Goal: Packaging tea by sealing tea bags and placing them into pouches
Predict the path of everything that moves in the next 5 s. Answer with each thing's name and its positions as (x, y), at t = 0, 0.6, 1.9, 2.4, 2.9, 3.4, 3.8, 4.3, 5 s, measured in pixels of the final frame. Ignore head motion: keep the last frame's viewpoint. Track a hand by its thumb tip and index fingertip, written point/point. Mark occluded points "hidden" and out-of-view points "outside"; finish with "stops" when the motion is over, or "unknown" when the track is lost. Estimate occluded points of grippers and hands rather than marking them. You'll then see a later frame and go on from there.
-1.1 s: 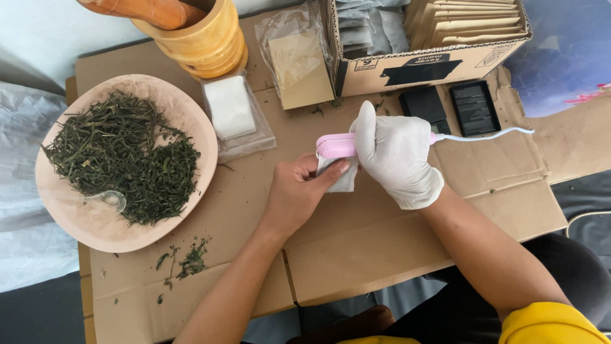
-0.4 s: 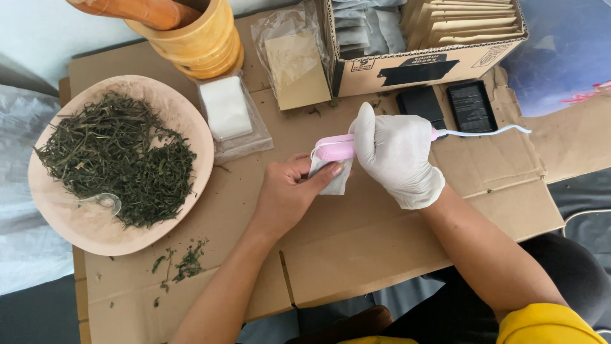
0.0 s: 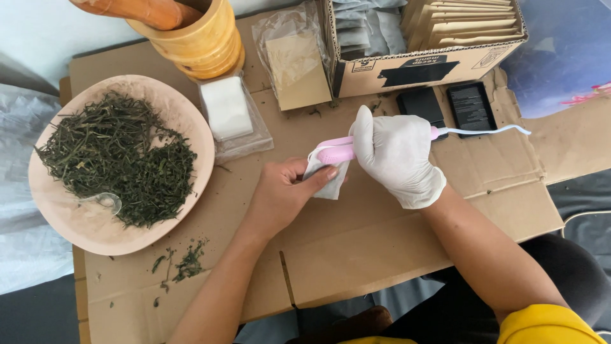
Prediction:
pink mini heat sealer: (368, 145) (372, 146) (372, 137) (361, 143) (356, 153) stops
white tea bag: (327, 178) (313, 187) (317, 172) (313, 166) (323, 178) stops
left hand: (334, 173)/(333, 177) (328, 182)/(328, 188) (332, 163)/(334, 178) (324, 158)/(331, 161) (328, 176)/(331, 181) (333, 172)/(336, 180) (332, 173)/(330, 187) (329, 174)/(332, 182) (329, 173)/(332, 180)
right hand: (359, 112)/(377, 155) (352, 121)/(372, 154) (338, 114)/(340, 129) (332, 118)/(334, 142) (322, 144)/(337, 150) (327, 143)/(345, 157) (353, 139)/(339, 148) (341, 147)/(342, 155) (335, 149)/(337, 153)

